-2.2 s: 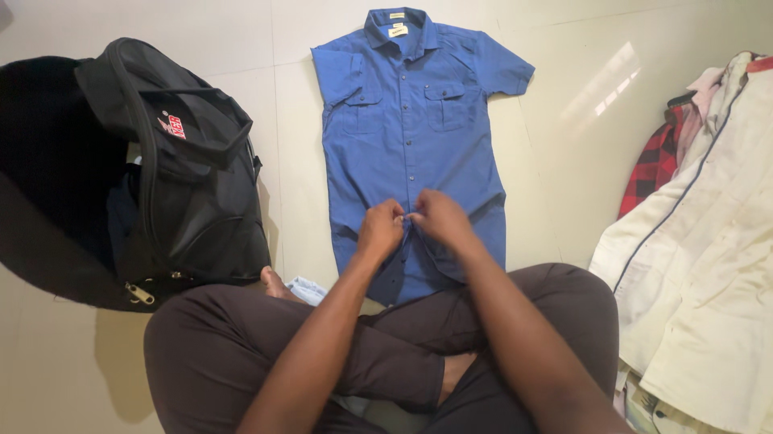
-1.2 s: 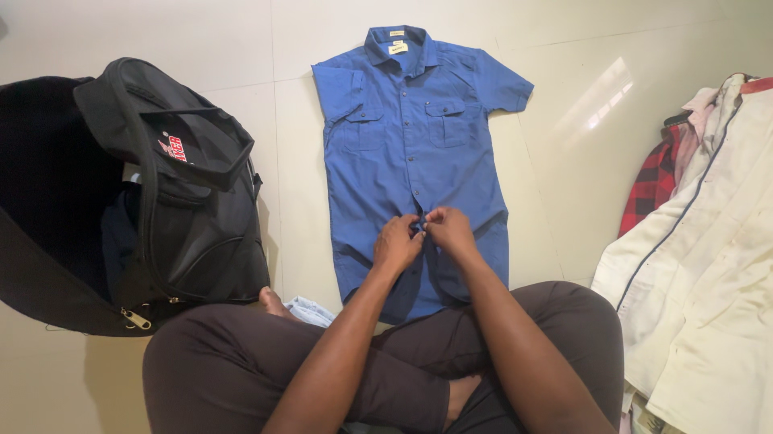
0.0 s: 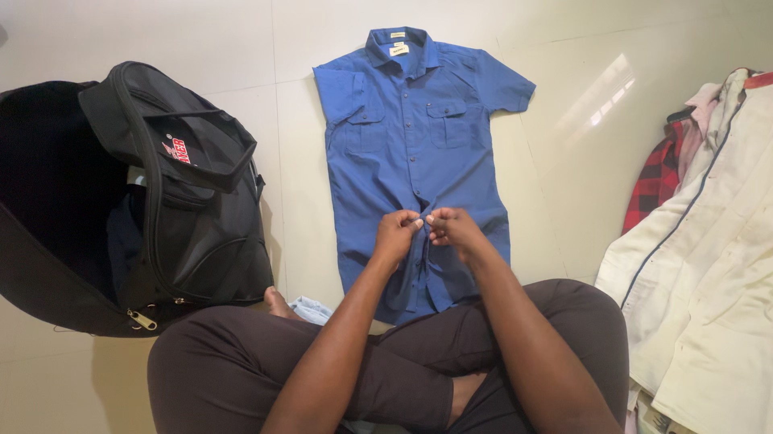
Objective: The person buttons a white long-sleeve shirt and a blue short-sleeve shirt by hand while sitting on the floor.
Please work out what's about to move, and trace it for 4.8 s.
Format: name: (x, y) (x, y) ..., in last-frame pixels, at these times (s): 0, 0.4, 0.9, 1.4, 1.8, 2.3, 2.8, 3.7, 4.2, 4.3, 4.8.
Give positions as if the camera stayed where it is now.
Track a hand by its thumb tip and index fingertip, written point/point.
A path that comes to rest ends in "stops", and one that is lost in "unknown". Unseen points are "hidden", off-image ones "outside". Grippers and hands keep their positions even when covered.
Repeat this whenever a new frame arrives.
blue short-sleeve shirt: (415, 169) (416, 169) (416, 171) (419, 171) (416, 188) (419, 198) (419, 192) stops
left hand: (421, 222)/(422, 220) (419, 220)/(420, 219) (420, 221)/(422, 214) (417, 218)/(418, 213) (396, 255)/(396, 252) (420, 257)/(384, 206) (411, 233)/(410, 222) (419, 222)/(417, 217) (419, 223)/(415, 214) (418, 222)/(414, 216) (400, 216)/(402, 211)
right hand: (428, 218)/(429, 224) (428, 218)/(428, 221) (428, 220)/(431, 219) (435, 216)/(439, 210) (449, 250)/(449, 246) (435, 250)/(446, 199) (425, 233)/(429, 220) (427, 218)/(431, 216) (427, 217)/(427, 220) (427, 218)/(427, 221) (448, 207)/(452, 205)

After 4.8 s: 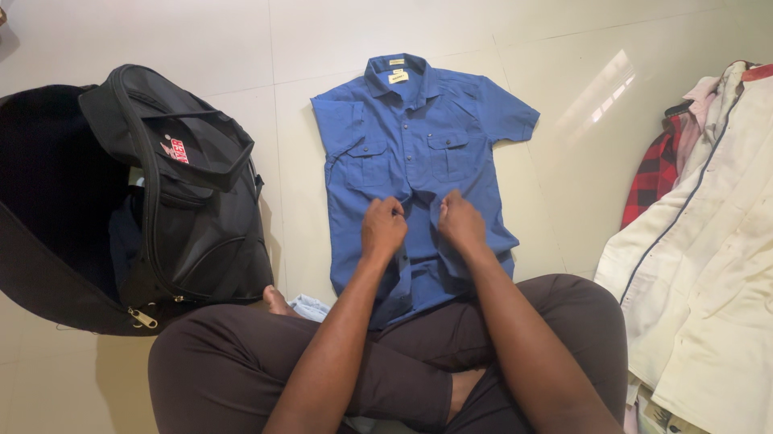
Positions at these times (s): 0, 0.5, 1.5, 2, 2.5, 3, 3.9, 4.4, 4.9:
blue short-sleeve shirt: (415, 190) (412, 206) (412, 212) (414, 212) (414, 211) (415, 211) (413, 217) (412, 227) (415, 226)
left hand: (396, 217)/(398, 212) (399, 219)/(395, 209) (418, 232)/(410, 215) (415, 225)/(413, 223) (414, 222)/(410, 215) (415, 223)/(413, 219) (411, 223)/(401, 215) (411, 249)/(396, 229) (411, 224)/(404, 222)
right hand: (443, 207)/(447, 205) (435, 218)/(444, 209) (423, 224)/(424, 220) (423, 218)/(424, 217) (420, 216)/(420, 219) (419, 219)/(418, 224) (430, 217)/(439, 200) (434, 253)/(443, 211) (414, 232)/(420, 216)

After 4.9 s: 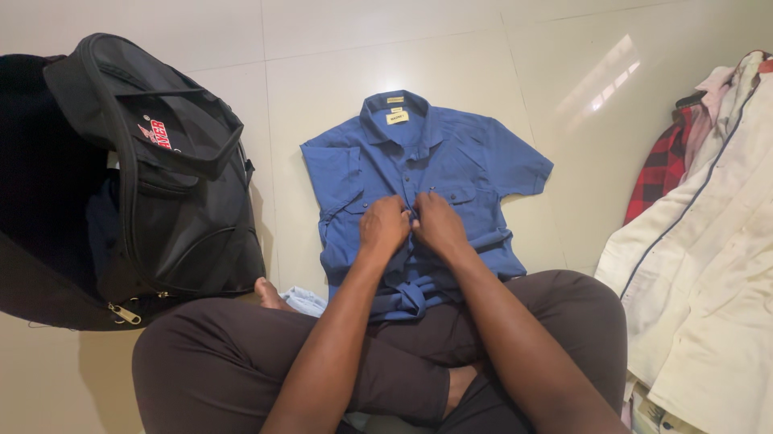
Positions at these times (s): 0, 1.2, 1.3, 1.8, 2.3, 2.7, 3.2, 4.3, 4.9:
blue short-sleeve shirt: (413, 215) (413, 216) (413, 217) (413, 215) (413, 218) (413, 216) (412, 217) (416, 230) (419, 228)
left hand: (409, 213)/(402, 211) (409, 210)/(405, 210) (410, 209)/(407, 206) (409, 209)/(408, 204) (404, 219)/(405, 217) (406, 213)/(404, 206) (406, 211)/(404, 204) (396, 240)/(393, 231) (403, 226)/(397, 218)
right hand: (412, 221)/(419, 205) (414, 208)/(414, 203) (416, 203)/(416, 201) (415, 204)/(417, 200) (413, 211)/(413, 214) (415, 208)/(414, 209) (414, 209)/(413, 211) (431, 235)/(435, 228) (436, 237)/(447, 187)

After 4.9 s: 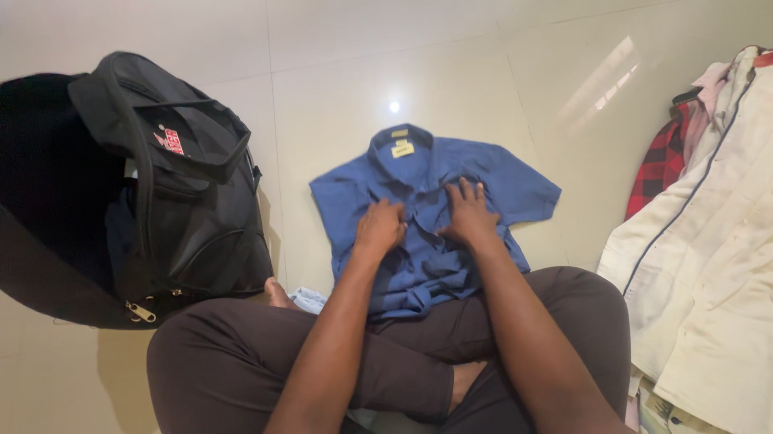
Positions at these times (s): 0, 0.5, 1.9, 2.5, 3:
left hand: (405, 225)/(400, 217) (408, 216)/(402, 213) (414, 203)/(414, 202) (377, 183)/(376, 178) (385, 147)/(370, 133)
right hand: (438, 235)/(449, 186) (419, 215)/(421, 206) (421, 201)/(422, 203) (441, 195)/(448, 183) (421, 217)/(428, 205)

